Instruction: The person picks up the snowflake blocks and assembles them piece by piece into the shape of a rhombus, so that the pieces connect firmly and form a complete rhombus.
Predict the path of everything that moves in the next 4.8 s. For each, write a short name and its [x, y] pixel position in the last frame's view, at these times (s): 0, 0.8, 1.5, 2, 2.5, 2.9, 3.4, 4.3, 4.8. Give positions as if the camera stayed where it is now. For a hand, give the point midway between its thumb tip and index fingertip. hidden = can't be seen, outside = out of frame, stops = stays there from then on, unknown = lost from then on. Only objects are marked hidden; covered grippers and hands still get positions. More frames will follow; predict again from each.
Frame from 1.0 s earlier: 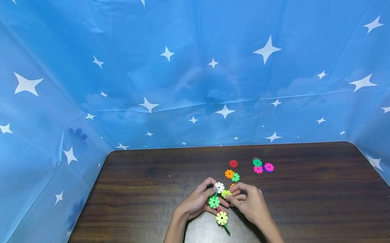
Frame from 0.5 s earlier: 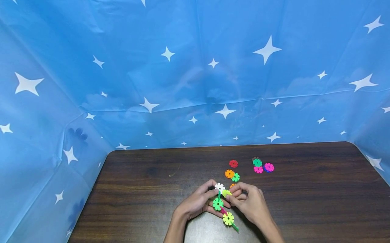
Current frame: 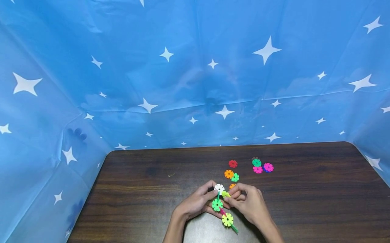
multicolored snowflake block assembly: [219, 205] [217, 205] [220, 206] [220, 207] [219, 210] [219, 211] [217, 206] [216, 206] [210, 201]
orange snowflake block: [232, 186] [232, 186] [232, 186] [232, 186] [232, 186] [232, 186] [232, 186] [232, 186] [219, 218]
left hand: [214, 186] [214, 186] [215, 186] [218, 188] [219, 191] [219, 192] [217, 187] [217, 187] [211, 183]
right hand: [221, 192] [222, 189] [220, 192] [219, 194] [217, 193] [215, 193] [225, 188] [223, 194] [210, 212]

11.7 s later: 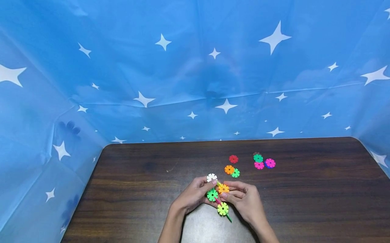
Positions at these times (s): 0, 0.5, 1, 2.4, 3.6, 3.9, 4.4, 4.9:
orange snowflake block: [223, 190] [225, 189] [227, 190] [225, 186] [224, 188] [223, 182] [224, 184] hidden
light green snowflake block: [235, 173] [235, 173] [235, 173] [235, 173] [242, 192] [241, 188] [232, 184] [227, 186]
right hand: [216, 183] [217, 183] [219, 184] [222, 180] [229, 187] [228, 182] [222, 178] [220, 181]

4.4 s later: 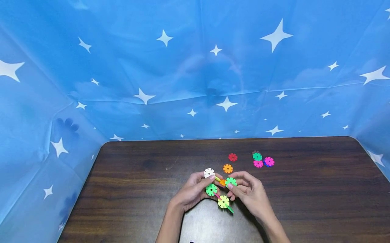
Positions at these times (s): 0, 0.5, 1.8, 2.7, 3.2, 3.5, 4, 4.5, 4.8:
yellow snowflake block: [217, 178] [218, 179] [213, 178] [213, 179] [212, 177] [212, 177] [210, 179] [209, 175] [209, 174]
orange snowflake block: [223, 182] hidden [229, 182] [234, 191] [227, 189] [224, 188] [221, 189] [222, 185] [222, 185]
light green snowflake block: [231, 182] [226, 184] [221, 181] [218, 186] [217, 183] [217, 182] [216, 184] [215, 179] [214, 179]
right hand: [222, 176] [219, 179] [220, 179] [224, 185] [220, 184] [219, 185] [215, 188] [222, 177] [220, 178]

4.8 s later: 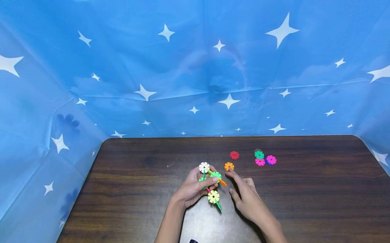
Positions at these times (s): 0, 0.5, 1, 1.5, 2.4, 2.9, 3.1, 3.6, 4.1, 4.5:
orange snowflake block: [229, 166] [237, 187] [231, 185] [228, 185] [226, 185] [228, 191] [229, 194] [228, 192] [227, 190] [227, 187]
pink snowflake block: [271, 159] [271, 159] [271, 159] [271, 159] [271, 159] [271, 160] [265, 162] [265, 166] [262, 179] [264, 180]
dark blue snowflake block: [269, 163] [269, 163] [269, 163] [269, 163] [269, 163] [263, 165] [261, 165] [262, 169] [259, 182] [260, 182]
pink snowflake block: [260, 162] [260, 162] [260, 162] [260, 162] [260, 162] [260, 161] [252, 162] stops
right hand: [221, 176] [224, 182] [224, 179] [221, 180] [224, 174] [246, 166] [246, 170] [245, 176] [246, 175] [249, 176]

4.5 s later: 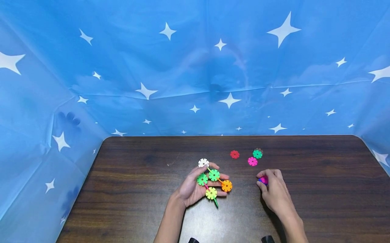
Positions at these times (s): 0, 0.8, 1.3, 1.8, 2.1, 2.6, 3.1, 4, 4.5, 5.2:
multicolored snowflake block assembly: [208, 181] [206, 179] [205, 176] [205, 176] [204, 175] [204, 176] [205, 177] [205, 178] [204, 173] [220, 178]
yellow snowflake block: [209, 169] [206, 166] [203, 165] [202, 164] [201, 164] [201, 165] [202, 166] [203, 166] [201, 162] [220, 168]
orange snowflake block: [220, 181] [218, 177] [215, 175] [214, 174] [214, 174] [214, 174] [214, 175] [214, 175] [215, 167] [234, 175]
light green snowflake block: [214, 175] [211, 172] [209, 170] [207, 169] [206, 169] [207, 169] [208, 170] [208, 171] [207, 165] [226, 172]
orange snowflake block: [227, 186] [225, 182] [223, 179] [221, 178] [220, 178] [221, 179] [220, 181] [220, 181] [222, 169] [242, 177]
pink snowflake block: [264, 180] [264, 179] [236, 184] [227, 184] [225, 185] [222, 188] [222, 190] [222, 189] [226, 177] hidden
dark blue snowflake block: [260, 181] [250, 187] [250, 187] [250, 187] [250, 187] [250, 187] [250, 187] [250, 187] [250, 187] hidden
left hand: [208, 164] [205, 162] [208, 168] [208, 167] [207, 168] [207, 168] [208, 169] [208, 170] [202, 159] [216, 165]
right hand: [249, 175] [250, 173] [229, 178] [222, 181] [220, 184] [214, 183] [215, 185] [214, 182] [219, 176] [213, 182]

